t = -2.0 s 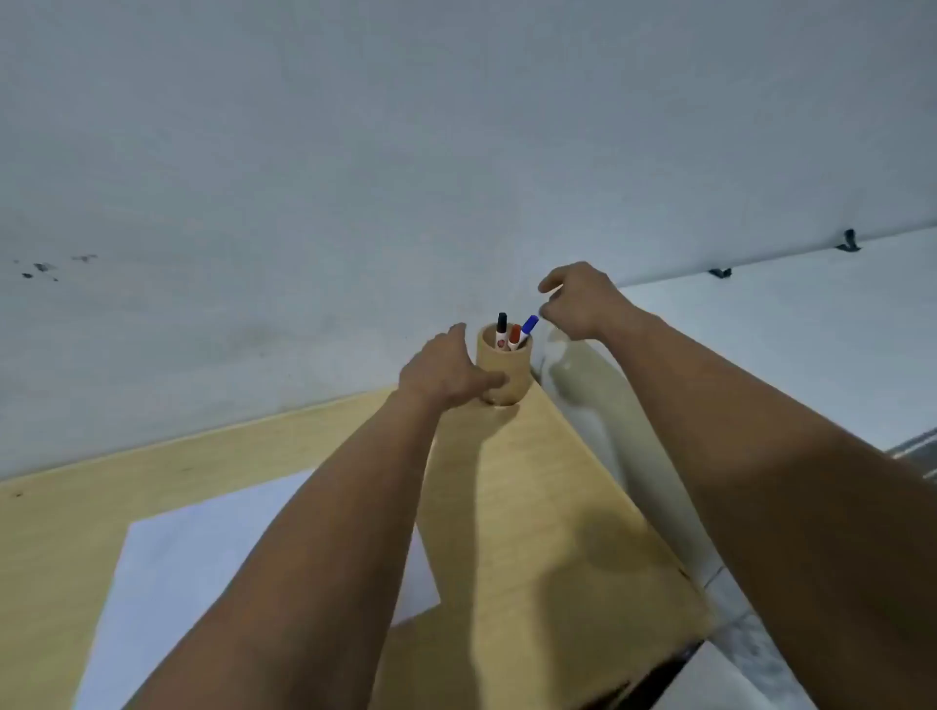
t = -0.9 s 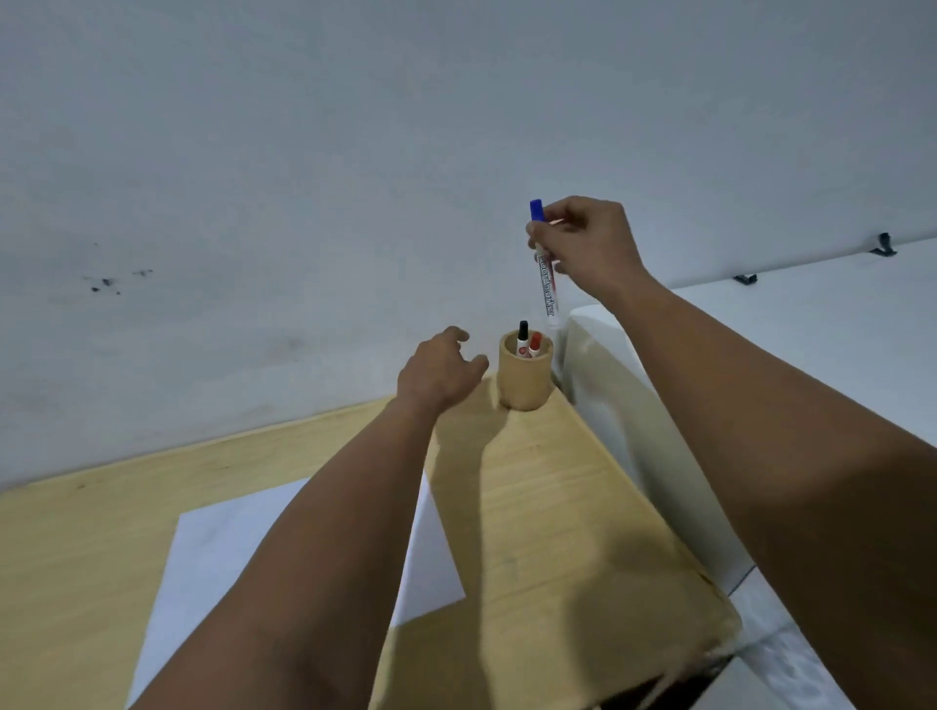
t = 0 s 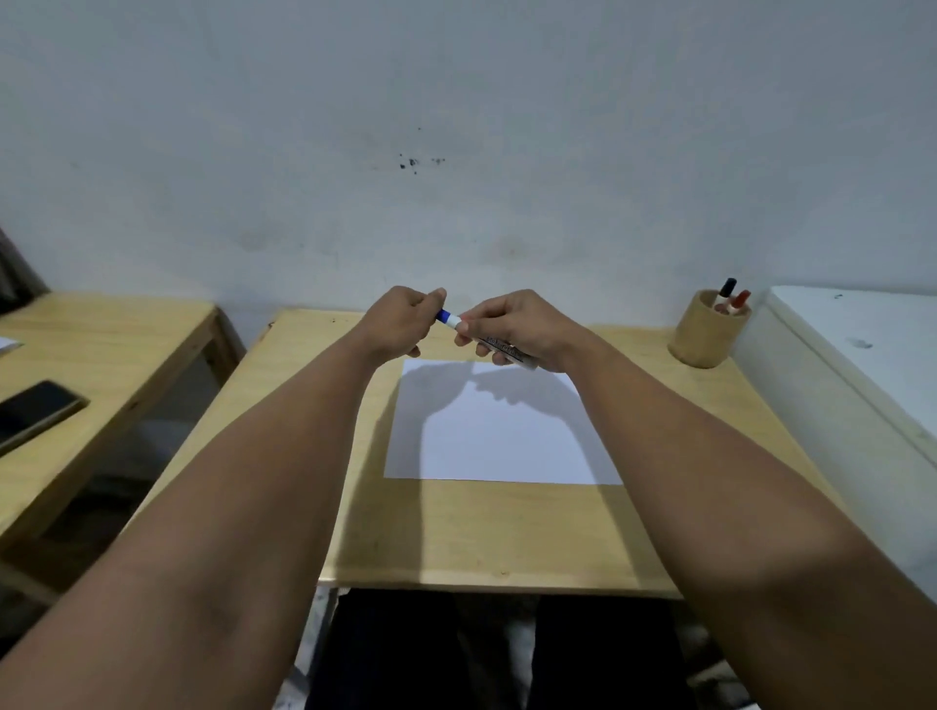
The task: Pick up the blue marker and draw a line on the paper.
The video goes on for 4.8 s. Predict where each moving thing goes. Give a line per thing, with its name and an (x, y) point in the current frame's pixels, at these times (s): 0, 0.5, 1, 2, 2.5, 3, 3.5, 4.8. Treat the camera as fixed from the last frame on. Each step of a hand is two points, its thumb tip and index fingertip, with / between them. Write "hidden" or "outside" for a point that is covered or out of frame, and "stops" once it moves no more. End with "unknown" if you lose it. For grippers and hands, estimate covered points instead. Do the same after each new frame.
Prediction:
blue marker: (486, 340) (539, 353) (514, 309) (494, 351) (458, 346) (449, 354) (445, 355) (457, 347)
blue marker cap: (442, 315) (380, 319) (379, 347) (381, 355) (381, 355) (381, 355) (381, 355) (415, 320)
left hand: (442, 289)/(428, 329) (375, 295)/(365, 333) (393, 341)/(363, 347) (421, 431)/(401, 379) (417, 430)/(404, 380) (413, 437)/(389, 376) (413, 437)/(388, 376) (411, 309)/(416, 314)
right hand: (464, 331)/(461, 335) (518, 341)/(519, 337) (508, 322)/(490, 305) (472, 325)/(465, 329) (434, 341)/(430, 353) (422, 348)/(425, 365) (417, 347)/(419, 365) (460, 358)/(457, 334)

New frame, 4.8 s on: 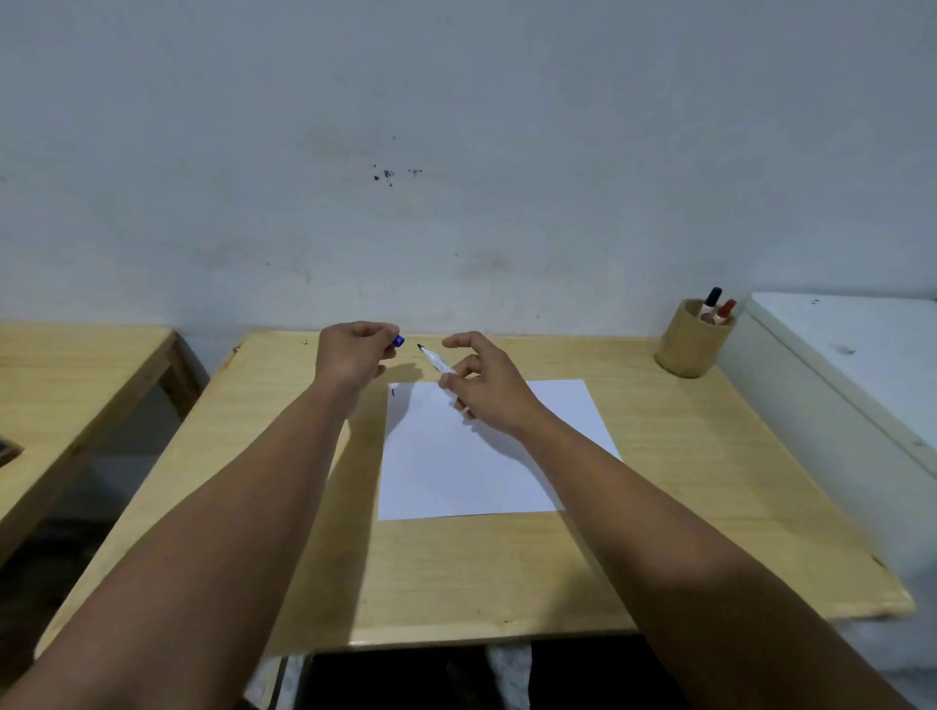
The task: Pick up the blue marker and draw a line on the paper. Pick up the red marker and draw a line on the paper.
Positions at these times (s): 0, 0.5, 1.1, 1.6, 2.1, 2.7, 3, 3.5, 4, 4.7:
blue marker: (442, 367) (468, 360) (730, 246) (746, 268) (694, 305) stops
red marker: (722, 315) (722, 315) (722, 315) (722, 315) (722, 315) (767, 263) (680, 288) (462, 347) (493, 360) (465, 354)
blue marker cap: (397, 341) (452, 343) (744, 191) (763, 233) (693, 293) stops
red marker cap: (726, 307) (726, 307) (726, 307) (726, 307) (726, 307) (796, 221) (667, 270) hidden hidden (351, 388)
left hand: (393, 329)/(397, 335) (449, 334)/(454, 341) (683, 305)/(651, 277) (726, 346)/(690, 300) (725, 345)/(694, 300) (725, 335)/(670, 283) (643, 253)/(624, 304) (452, 311)/(438, 348) (366, 374)/(340, 394) (408, 470)/(350, 399)
right hand: (447, 380)/(443, 355) (474, 369)/(466, 354) (738, 230)/(742, 217) (748, 269)/(760, 264) (746, 290)/(738, 282) (784, 234)/(787, 240) (679, 290)/(670, 288) (459, 341)/(452, 354) (495, 345)/(475, 334) (435, 346)/(429, 357)

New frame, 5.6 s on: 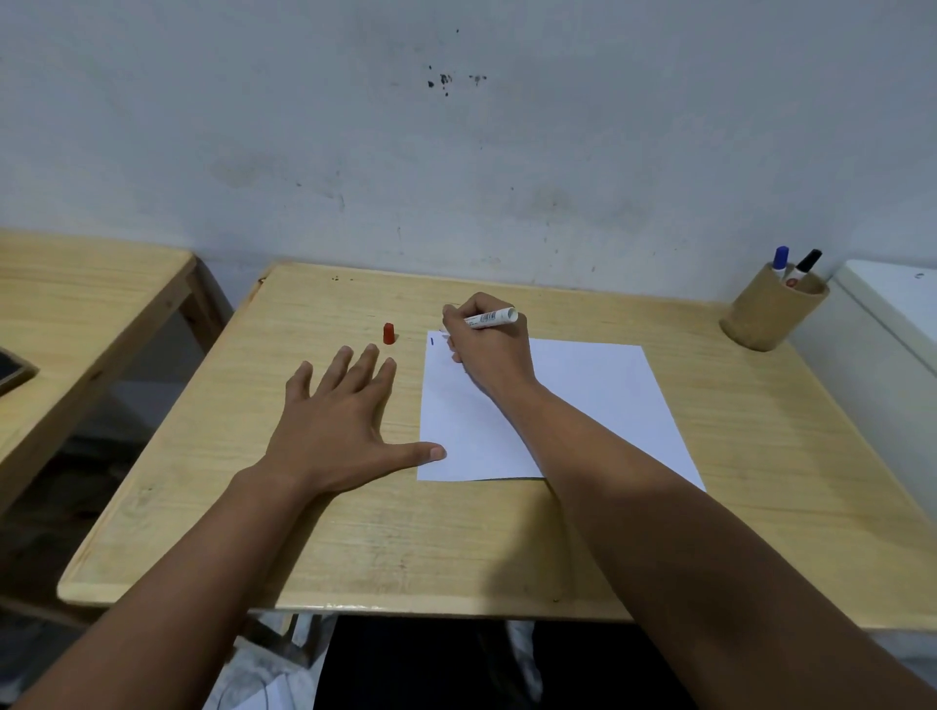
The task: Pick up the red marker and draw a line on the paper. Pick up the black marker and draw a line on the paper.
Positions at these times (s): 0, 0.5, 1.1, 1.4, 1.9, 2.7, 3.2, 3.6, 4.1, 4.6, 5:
red marker: (485, 321) (478, 321) (476, 318) (490, 306) (535, 314) (552, 318) (725, 265) (889, 215) (792, 252) stops
black marker: (801, 269) (801, 269) (801, 269) (801, 269) (801, 269) (801, 269) (801, 269) (801, 269) (836, 239) (879, 202) (657, 281)
red marker cap: (388, 332) (388, 332) (388, 332) (388, 332) (444, 318) (534, 296) (717, 239) (924, 175) (793, 246) stops
black marker cap: (808, 259) (808, 259) (808, 259) (808, 259) (808, 259) (808, 259) (808, 259) (808, 259) (856, 211) (919, 148) (633, 234)
left hand: (441, 444)/(391, 353) (438, 437)/(393, 356) (437, 438)/(392, 356) (435, 419)/(392, 364) (398, 327)/(404, 324) (535, 285)/(539, 293) (740, 231)/(743, 227) (790, 310)/(753, 250) (806, 317)/(783, 281) (763, 281)/(753, 237) (658, 166)/(615, 248)
right hand: (448, 313)/(459, 337) (449, 321)/(455, 342) (449, 327)/(458, 343) (443, 287)/(460, 317) (529, 293)/(517, 284) (563, 329)/(562, 313) (732, 275)/(730, 245) (906, 202)/(912, 197) (824, 255)/(827, 255) (910, 161)/(902, 169) (643, 252)/(628, 252)

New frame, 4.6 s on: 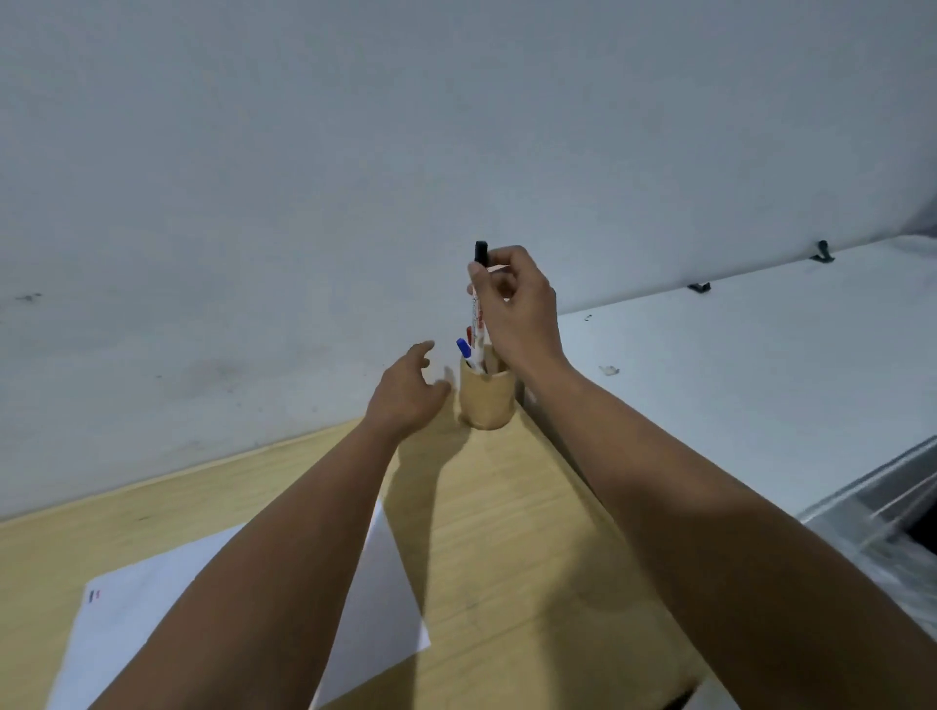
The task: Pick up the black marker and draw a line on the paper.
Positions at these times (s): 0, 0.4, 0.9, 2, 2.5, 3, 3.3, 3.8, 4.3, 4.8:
black marker: (479, 300) (298, 447) (96, 516) (217, 481) (147, 542) (140, 548) (138, 551) (144, 506) (184, 516) (251, 485)
black marker cap: (480, 253) (242, 415) (52, 519) (15, 598) (15, 598) (15, 598) (15, 598) (15, 598) (83, 517) (210, 470)
left hand: (446, 381)/(431, 340) (222, 350)/(237, 431) (29, 488)/(46, 534) (4, 621)/outside outside/(8, 651) outside/(8, 648) outside/(9, 648) (9, 613)/(4, 568) (75, 500)/(93, 509) (201, 453)/(220, 465)
right hand: (477, 266)/(481, 271) (260, 429)/(258, 427) (74, 531)/(70, 514) (179, 462)/(161, 490) (97, 553)/(117, 578) (95, 567)/(113, 590) (93, 570)/(114, 591) (87, 529)/(100, 529) (193, 534)/(184, 509) (263, 505)/(242, 490)

